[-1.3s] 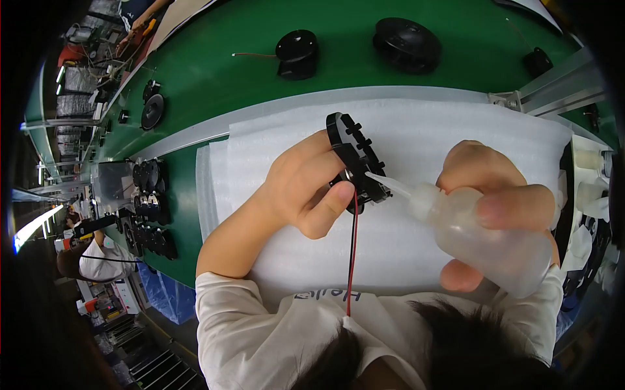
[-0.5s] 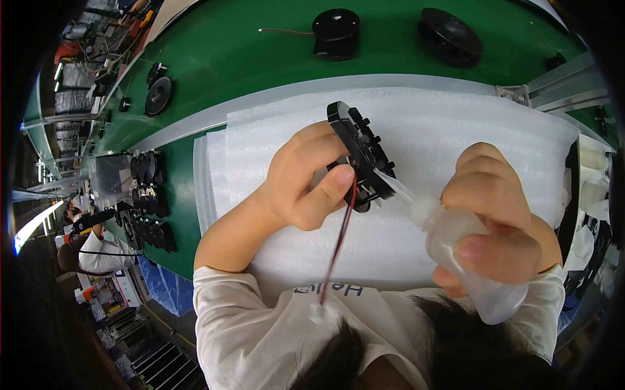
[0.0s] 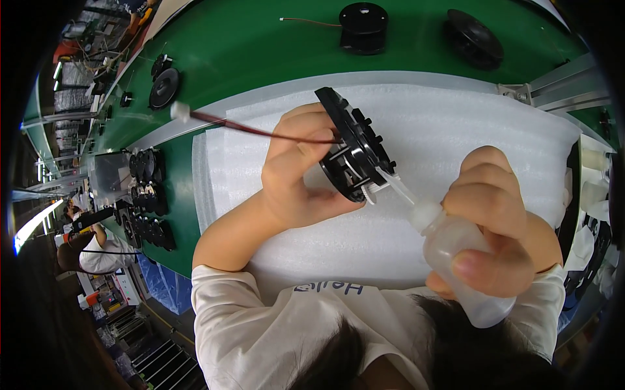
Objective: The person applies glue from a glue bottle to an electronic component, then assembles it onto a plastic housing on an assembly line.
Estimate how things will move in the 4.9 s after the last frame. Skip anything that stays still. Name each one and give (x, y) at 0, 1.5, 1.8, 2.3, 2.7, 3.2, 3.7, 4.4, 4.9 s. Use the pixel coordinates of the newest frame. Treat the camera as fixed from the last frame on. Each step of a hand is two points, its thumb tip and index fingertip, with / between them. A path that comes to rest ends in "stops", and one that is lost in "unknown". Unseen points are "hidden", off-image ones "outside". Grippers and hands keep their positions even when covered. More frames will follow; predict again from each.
translucent glue bottle: (463, 263) (454, 265) (457, 265) (450, 119) (445, 108) (446, 105) (448, 104) (457, 101) (455, 104)
black wired gear housing: (353, 146) (334, 136) (330, 129) outside (321, 41) stops
black wired gear housing: (161, 64) (161, 64) (161, 64) (161, 64) (161, 64) (161, 64) (169, 73) (172, 88) (162, 166)
left hand: (370, 190)/(339, 141) (300, 166)/(334, 102) (277, 157)/(343, 95) (351, 34)/(306, 18) outside/(203, 1) (216, 39)/(207, 28) (210, 67)/(195, 68) (208, 91)/(187, 91) (187, 175)/(171, 187)
right hand: (422, 285)/(464, 267) (421, 271)/(455, 269) (415, 272)/(453, 279) (446, 123)/(420, 108) (453, 92)/(425, 99) (455, 87)/(427, 96) (459, 85)/(430, 94) (468, 78)/(439, 86) (464, 82)/(438, 89)

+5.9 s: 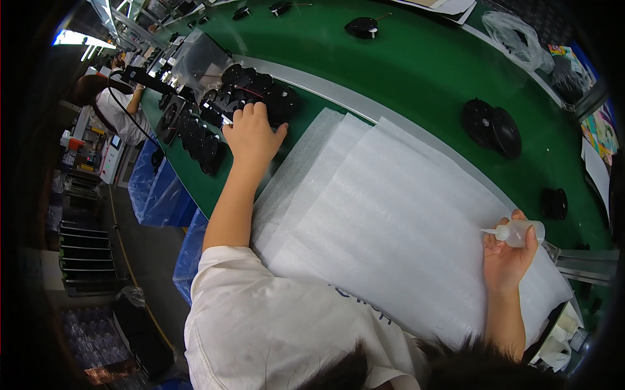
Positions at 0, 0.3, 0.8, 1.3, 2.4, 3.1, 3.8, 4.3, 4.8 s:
black wired gear housing: (361, 27) (361, 27) (361, 27) (361, 27) (361, 27) (401, 97) (247, 131) (244, 133) (241, 132)
left hand: (282, 129)/(263, 119) (283, 130)/(261, 125) (282, 121)/(255, 116) (287, 117)/(256, 106) (398, 69)/(392, 43) (383, 120)/(373, 95) (261, 146)/(233, 142) (257, 149)/(234, 140) (252, 146)/(225, 134)

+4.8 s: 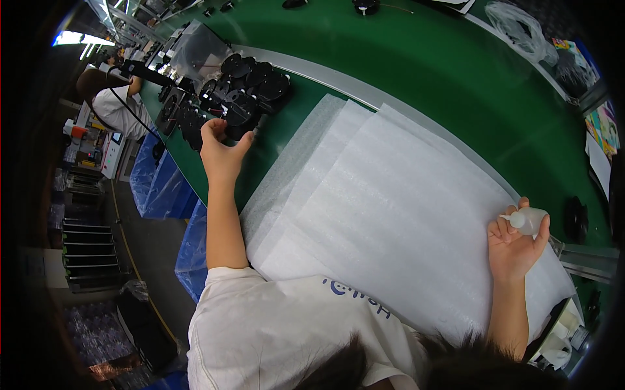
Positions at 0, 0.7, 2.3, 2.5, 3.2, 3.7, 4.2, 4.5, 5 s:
left hand: (250, 134)/(223, 123) (258, 134)/(237, 121) (156, 141)/(168, 136) (157, 135)/(171, 130) (163, 126)/(175, 121) (168, 142)/(181, 137) (170, 135)/(183, 130) (215, 98)/(190, 85) (469, 69)/(469, 50)

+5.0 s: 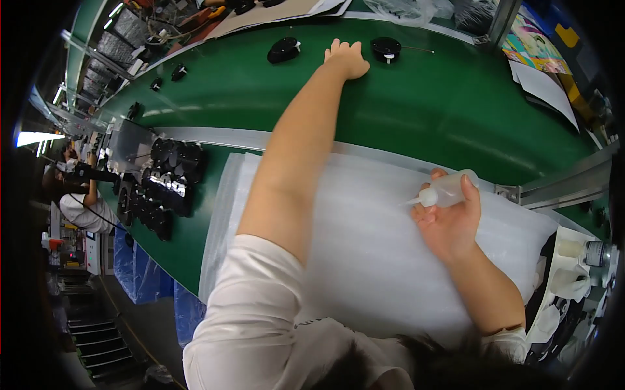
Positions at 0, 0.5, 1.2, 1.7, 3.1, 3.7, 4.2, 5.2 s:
translucent glue bottle: (449, 190) (456, 181) (458, 184) (473, 194) (462, 279) (459, 283) (457, 286) (454, 271)
black wired gear housing: (386, 49) (385, 56) (371, 91) (371, 109) (383, 195) (380, 185) (376, 182) (364, 160)
left hand: (362, 66)/(359, 47) (371, 70)/(367, 61) (384, 107)/(357, 82) (374, 134)/(357, 88) (363, 212)/(379, 205) (379, 205)/(374, 169) (380, 217)/(361, 152) (359, 180)/(356, 139)
right hand: (467, 174)/(443, 179) (477, 166)/(446, 170) (479, 169)/(445, 170) (494, 183)/(460, 178) (419, 311)/(464, 254) (424, 303)/(457, 263) (419, 308)/(459, 270) (416, 276)/(451, 245)

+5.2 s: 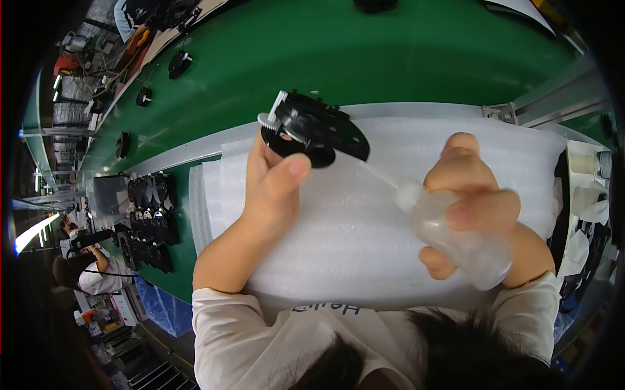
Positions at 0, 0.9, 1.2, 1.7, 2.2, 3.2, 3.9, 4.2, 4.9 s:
translucent glue bottle: (457, 237) (448, 111) (454, 117) (464, 161) (484, 272) (455, 278) (455, 281) (460, 279) (455, 275)
black wired gear housing: (312, 130) (503, 77) stops
black wired gear housing: (375, 4) (396, 5) (433, 46) (393, 51) (348, 160) (352, 166) (349, 175) (344, 176) (331, 166)
left hand: (308, 157)/(302, 107) (415, 20)/(377, 10) (445, 68)/(414, 42) (407, 87)/(366, 29) (336, 185)/(337, 136) (352, 190)/(340, 147) (361, 211)/(324, 142) (355, 215)/(322, 149) (296, 173)/(359, 152)
right hand: (413, 249)/(444, 209) (464, 83)/(428, 104) (469, 93)/(430, 111) (467, 172)/(421, 153) (443, 329)/(489, 247) (420, 292)/(448, 268) (418, 306)/(449, 281) (426, 298)/(450, 272) (417, 287)/(446, 266)

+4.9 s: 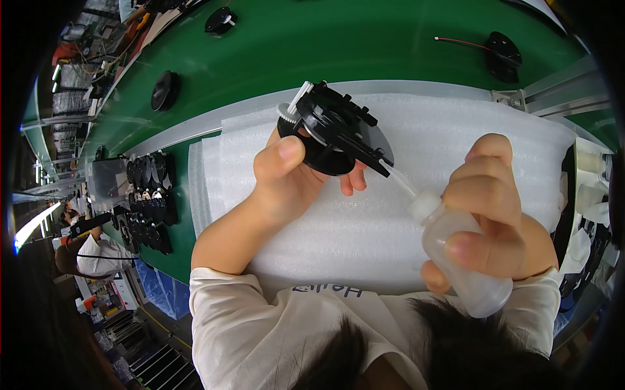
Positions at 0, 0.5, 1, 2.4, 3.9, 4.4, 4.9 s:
translucent glue bottle: (463, 258) (435, 103) (433, 104) (455, 86) (434, 95) (448, 95) (451, 84)
black wired gear housing: (332, 132) (259, 31) (439, 34) stops
black wired gear housing: (212, 2) (212, 2) outside (170, 246) (162, 245) stops
black wired gear housing: (220, 20) (220, 20) (220, 20) (220, 20) outside outside (116, 205)
left hand: (294, 142)/(362, 126) (286, 44)/(244, 45) outside (185, 231)/(174, 244) outside (378, 10)/outside (132, 195)/(105, 201)
right hand: (422, 271)/(455, 248) (456, 74)/(419, 107) (449, 75)/(423, 102) (470, 57)/(437, 78) (462, 63)/(421, 96) (465, 64)/(431, 95) (463, 55)/(433, 74)

